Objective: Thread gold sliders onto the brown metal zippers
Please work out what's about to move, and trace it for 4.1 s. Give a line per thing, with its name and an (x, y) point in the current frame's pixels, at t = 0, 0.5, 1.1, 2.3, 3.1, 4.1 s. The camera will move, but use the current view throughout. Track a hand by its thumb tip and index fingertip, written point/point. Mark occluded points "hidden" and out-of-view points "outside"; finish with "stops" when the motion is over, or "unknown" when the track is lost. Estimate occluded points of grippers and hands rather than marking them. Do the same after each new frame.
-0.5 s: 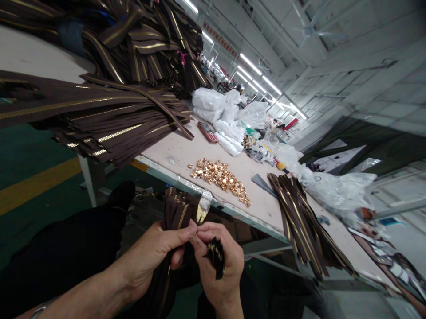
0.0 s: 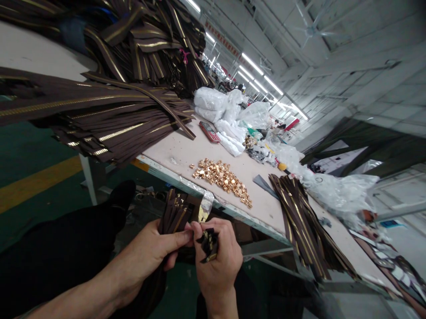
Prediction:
bundle of brown zippers without sliders: (168, 244) (175, 241) (164, 231) (174, 224) (181, 218) (182, 218)
bundle of brown zippers with sliders: (209, 245) (224, 248) (226, 247) (219, 240) (222, 234) (220, 204)
single brown metal zipper: hidden hidden (185, 258) (187, 258) (191, 251) (200, 232)
left hand: (200, 225)/(188, 245) (205, 252)/(192, 255) (198, 224)/(181, 235) (204, 224)/(193, 242) (208, 221)/(196, 235) (207, 205)/(183, 235)
right hand: (199, 226)/(199, 232) (192, 236)/(197, 228) (200, 232)/(198, 237) (206, 229)/(204, 241) (207, 222)/(202, 233) (215, 189)/(218, 201)

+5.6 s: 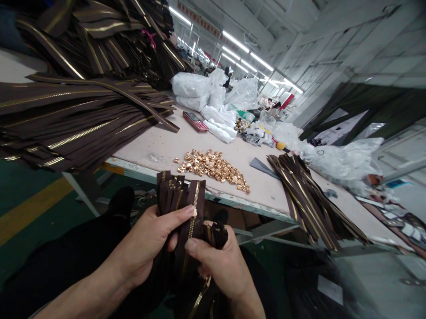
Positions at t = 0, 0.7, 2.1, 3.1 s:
bundle of brown zippers without sliders: (170, 217) (167, 224) (166, 227) (167, 233)
bundle of brown zippers with sliders: (215, 241) (227, 220) (229, 222) (222, 253)
single brown metal zipper: (190, 232) (190, 235) (186, 243) (194, 237)
left hand: (198, 207)/(171, 240) (198, 223)/(179, 246) (194, 228)/(162, 261) (196, 238)/(166, 270)
right hand: (185, 242)/(176, 248) (209, 196)/(207, 205) (210, 203)/(212, 225) (195, 257)/(209, 265)

